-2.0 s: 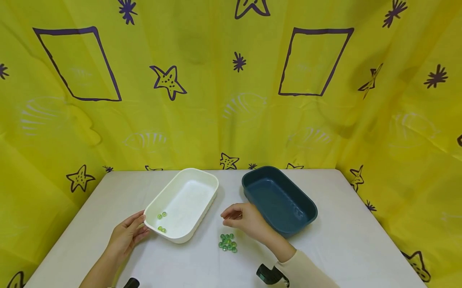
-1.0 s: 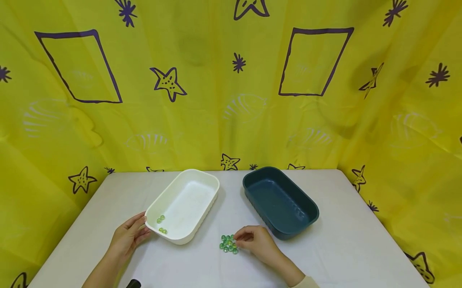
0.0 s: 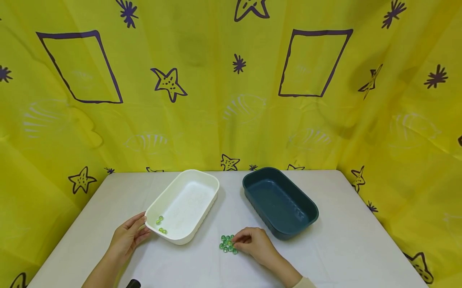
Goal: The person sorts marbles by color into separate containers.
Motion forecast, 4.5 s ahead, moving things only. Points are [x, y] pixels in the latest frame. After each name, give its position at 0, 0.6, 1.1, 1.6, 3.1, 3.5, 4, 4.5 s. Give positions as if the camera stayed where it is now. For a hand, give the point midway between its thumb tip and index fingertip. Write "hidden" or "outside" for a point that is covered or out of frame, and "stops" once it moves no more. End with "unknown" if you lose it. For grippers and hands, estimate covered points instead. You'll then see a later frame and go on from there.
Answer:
light green glass marble: [233, 244] [233, 243] [233, 243] [233, 243] [235, 242] [232, 239] [222, 232] [207, 222]
right hand: [236, 246] [235, 246] [235, 246] [236, 247] [237, 245] [234, 242] [224, 233] [209, 225]

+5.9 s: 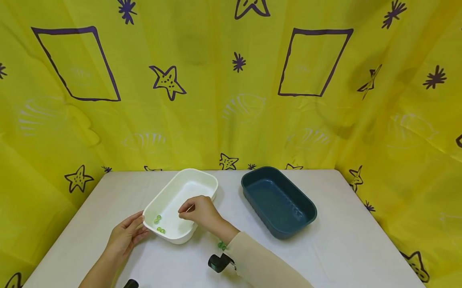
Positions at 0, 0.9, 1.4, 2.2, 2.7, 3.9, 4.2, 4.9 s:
light green glass marble: [180, 214] [181, 231] [181, 231] [181, 231] [181, 231] [181, 231] hidden hidden
right hand: [182, 216] [192, 212] [212, 211] [230, 232] [231, 240] [230, 243] stops

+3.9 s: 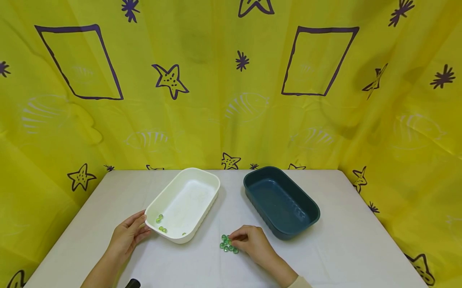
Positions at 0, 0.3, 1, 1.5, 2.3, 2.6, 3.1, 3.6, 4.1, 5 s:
yellow-green glass marble: [230, 242] [230, 242] [230, 242] [231, 243] [231, 242] [231, 242] [231, 240] [228, 232] [221, 223] [203, 214]
right hand: [232, 243] [232, 243] [233, 245] [234, 246] [233, 246] [233, 246] [234, 244] [231, 235] [224, 225] [206, 216]

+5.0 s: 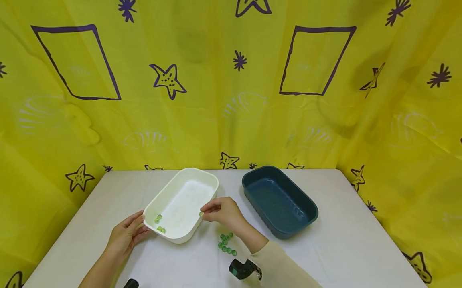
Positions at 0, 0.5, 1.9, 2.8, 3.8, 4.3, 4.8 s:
yellow-green glass marble: [201, 214] [193, 213] [176, 212] [187, 228] stops
right hand: [205, 216] [196, 216] [178, 215] [178, 216] [202, 208] [221, 206] [243, 201]

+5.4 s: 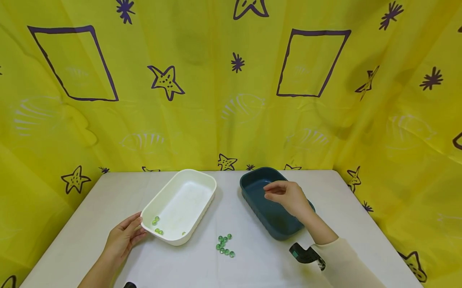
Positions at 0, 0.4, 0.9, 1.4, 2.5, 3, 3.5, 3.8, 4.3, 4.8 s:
left hand: [145, 216] [145, 216] [145, 216] [145, 216] [145, 215] [145, 216] [145, 216] [145, 216] [142, 218] [139, 232]
right hand: [268, 193] [284, 188] [304, 184] [317, 188] [315, 203] stops

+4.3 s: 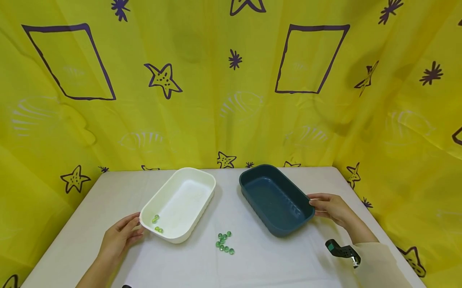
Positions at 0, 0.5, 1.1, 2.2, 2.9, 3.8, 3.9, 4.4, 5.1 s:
left hand: [141, 217] [139, 231] [174, 249] [213, 247] [218, 244] [222, 245] stops

